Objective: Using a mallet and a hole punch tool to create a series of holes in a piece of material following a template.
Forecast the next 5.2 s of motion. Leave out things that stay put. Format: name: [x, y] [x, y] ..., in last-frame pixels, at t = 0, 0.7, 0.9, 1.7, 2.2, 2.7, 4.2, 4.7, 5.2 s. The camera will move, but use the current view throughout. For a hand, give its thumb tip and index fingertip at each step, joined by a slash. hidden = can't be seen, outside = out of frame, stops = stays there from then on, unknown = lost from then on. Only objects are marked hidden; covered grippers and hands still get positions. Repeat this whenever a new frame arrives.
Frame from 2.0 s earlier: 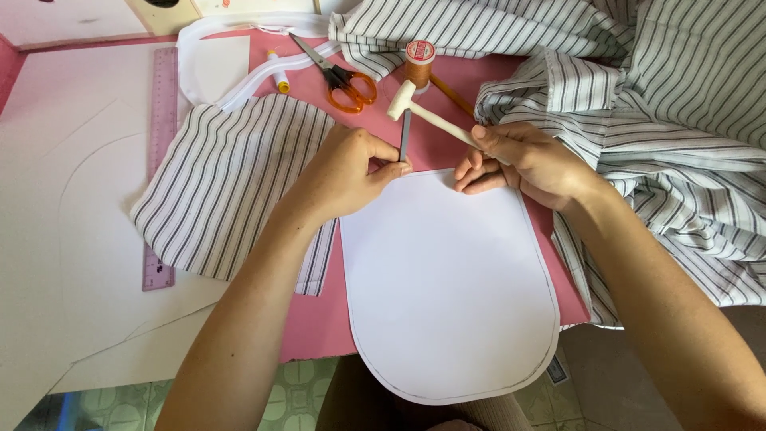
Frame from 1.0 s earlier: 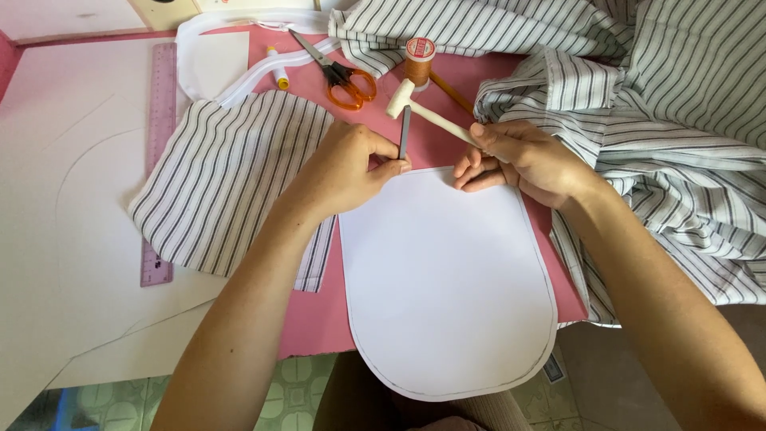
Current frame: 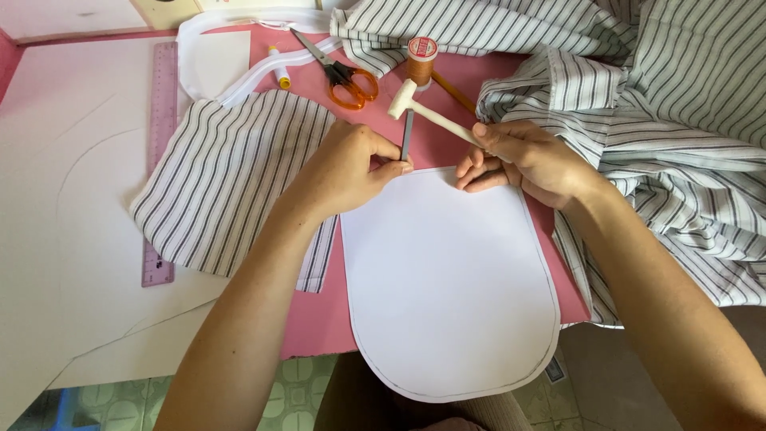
small wooden mallet: [437, 117] [494, 77] [513, 82] [458, 126] [460, 102] [449, 106] [448, 109] [457, 85] [456, 131]
metal hole punch tool: [407, 136] [408, 140] [406, 143] [410, 147] [408, 130] [398, 122] [408, 139] [406, 140] [406, 157]
left hand: [397, 167]/[402, 170] [409, 168]/[392, 183] [408, 168]/[376, 185] [412, 170]/[393, 185] [399, 162]/[402, 166] [393, 157]/[394, 166] [401, 171]/[405, 175] [400, 171]/[408, 172] [411, 170]/[388, 185]
right hand: [474, 122]/[476, 166] [536, 101]/[541, 149] [545, 107]/[554, 153] [497, 141]/[529, 174] [493, 106]/[495, 152] [478, 115]/[479, 156] [480, 116]/[482, 158] [500, 91]/[495, 135] [510, 130]/[528, 166]

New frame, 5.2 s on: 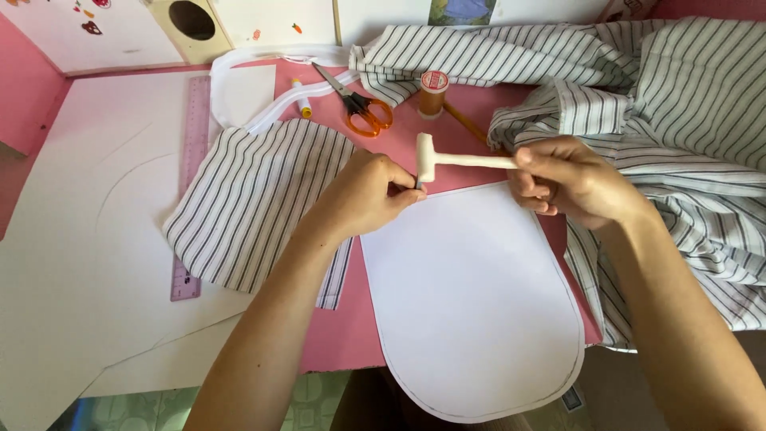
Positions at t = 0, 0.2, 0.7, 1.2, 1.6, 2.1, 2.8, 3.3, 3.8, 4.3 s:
small wooden mallet: [467, 160] [464, 153] [454, 133] [447, 149] [446, 150] [447, 152] [450, 146] [471, 144] [458, 129] [445, 150]
metal hole punch tool: [419, 183] [421, 177] [420, 166] [408, 157] [405, 150] [418, 163] [418, 167] [419, 168] [417, 170] [401, 164]
left hand: [424, 195]/[402, 209] [426, 195]/[411, 207] [416, 192]/[419, 197] [409, 190]/[410, 194] [409, 185]/[413, 189] [410, 193]/[411, 196] [410, 196]/[415, 194] [423, 195]/[408, 206] [412, 195]/[419, 194] [406, 194]/[411, 192]
right hand: [517, 160]/[535, 193] [511, 157]/[526, 193] [489, 144]/[494, 182] [478, 152]/[487, 188] [477, 151]/[486, 190] [479, 151]/[486, 190] [485, 145]/[491, 187] [524, 156]/[525, 192] [494, 140]/[494, 185] [478, 151]/[487, 188]

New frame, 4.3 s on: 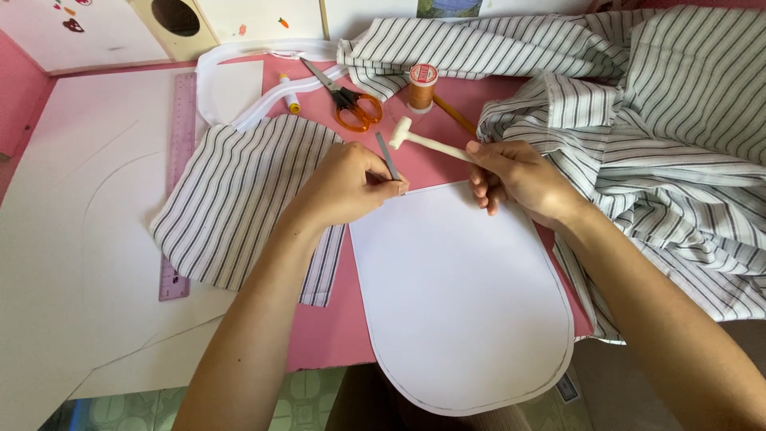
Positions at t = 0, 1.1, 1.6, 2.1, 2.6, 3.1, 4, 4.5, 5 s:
small wooden mallet: [432, 144] [430, 147] [430, 147] [430, 148] [430, 147] [429, 148] [436, 145] [437, 141] [450, 140]
metal hole punch tool: [388, 159] [403, 164] [403, 164] [402, 163] [402, 162] [402, 163] [397, 159] [400, 162] [400, 167]
left hand: [394, 190]/[399, 187] [397, 190]/[402, 191] [396, 190]/[402, 190] [397, 189]/[402, 189] [398, 189]/[403, 190] [397, 190]/[404, 189] [395, 187]/[399, 192] [397, 191]/[402, 192] [408, 190]/[384, 206]
right hand: [465, 144]/[475, 181] [465, 145]/[473, 184] [464, 145]/[472, 184] [463, 147]/[472, 185] [464, 147]/[470, 185] [464, 146]/[472, 185] [472, 140]/[476, 184] [472, 138]/[478, 182] [495, 146]/[506, 184]

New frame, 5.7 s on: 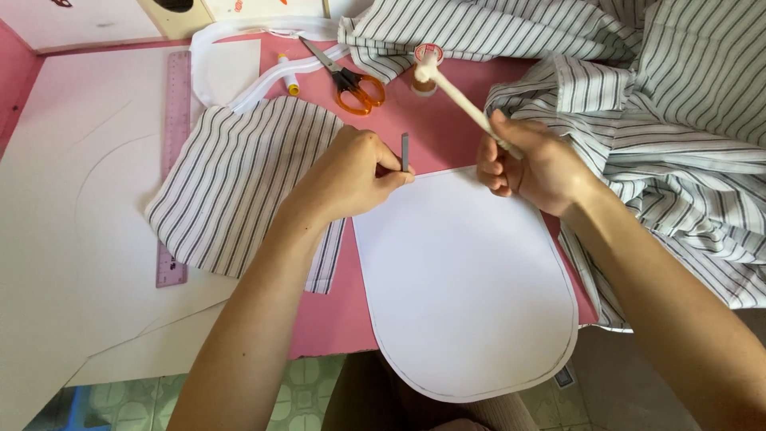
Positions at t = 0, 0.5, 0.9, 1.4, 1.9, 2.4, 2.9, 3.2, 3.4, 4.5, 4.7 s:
small wooden mallet: [457, 97] [447, 114] [444, 117] [443, 117] [443, 116] [443, 117] [448, 134] [453, 149] [449, 147] [442, 124] [442, 124]
metal hole punch tool: [405, 154] [395, 131] [402, 138] [401, 141] [401, 140] [400, 143] [404, 151] hidden hidden [392, 127] [397, 133]
left hand: [396, 174]/[401, 185] [395, 169]/[395, 174] [400, 172]/[399, 179] [398, 173]/[401, 179] [398, 175]/[402, 177] [398, 172]/[402, 176] [396, 175]/[405, 182] [394, 170]/[397, 185] [398, 172]/[400, 182] [399, 157]/[397, 166] [398, 162]/[398, 167]
right hand: [494, 112]/[488, 158] [482, 117]/[484, 163] [478, 118]/[481, 164] [477, 118]/[480, 165] [477, 119]/[481, 164] [478, 119]/[481, 165] [494, 126]/[505, 166] [513, 137]/[527, 182] [497, 144]/[509, 182] [476, 128]/[480, 169] [474, 128]/[480, 169]

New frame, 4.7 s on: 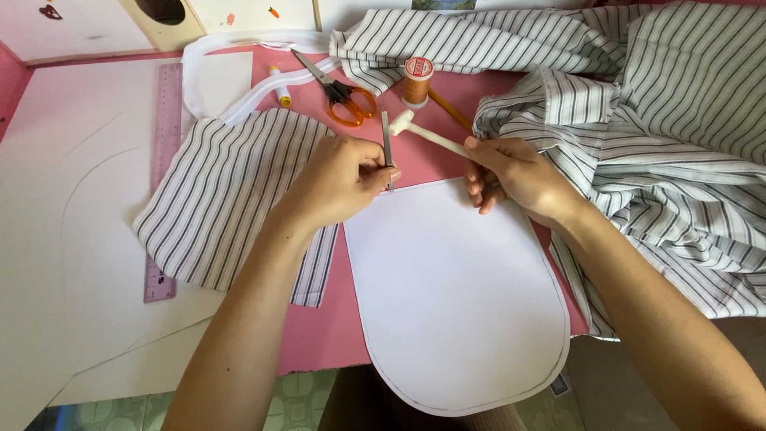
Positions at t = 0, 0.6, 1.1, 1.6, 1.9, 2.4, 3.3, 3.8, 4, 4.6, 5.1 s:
small wooden mallet: [432, 136] [431, 137] [429, 140] [429, 139] [428, 140] [475, 117] [424, 130] [420, 139] stops
metal hole punch tool: [388, 146] [390, 153] [394, 158] [397, 162] [399, 162] [398, 166] [388, 162] [370, 154] [385, 163] [395, 167] [392, 159]
left hand: [389, 174]/[389, 179] [390, 181]/[386, 187] [388, 182]/[389, 188] [389, 184]/[394, 188] [388, 184]/[394, 187] [397, 187]/[362, 198] [383, 188]/[385, 187] [383, 179]/[387, 183] [387, 184]/[385, 190] stops
right hand: [464, 141]/[471, 181] [463, 140]/[467, 181] [462, 141]/[469, 181] [461, 143]/[467, 181] [459, 142]/[465, 181] [508, 142]/[510, 193] [459, 135]/[458, 177] [455, 140]/[457, 181] stops

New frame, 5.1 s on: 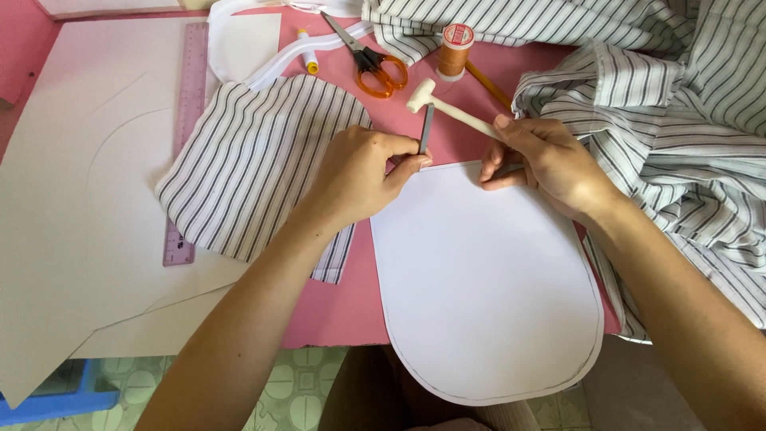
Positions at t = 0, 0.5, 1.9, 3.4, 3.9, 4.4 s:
small wooden mallet: [455, 113] [455, 114] [450, 121] [452, 119] [504, 99] [445, 120]
metal hole punch tool: [426, 132] [429, 137] [416, 135] [422, 145] [422, 143] [412, 140]
left hand: [419, 160]/[419, 170] [420, 165]/[415, 175] [416, 160]/[416, 170] [416, 164]/[405, 179] stops
right hand: [492, 116]/[491, 163] [496, 117]/[491, 161] [488, 122]/[492, 166] [493, 121]/[498, 166] [553, 108]/[560, 162] [489, 128]/[493, 171]

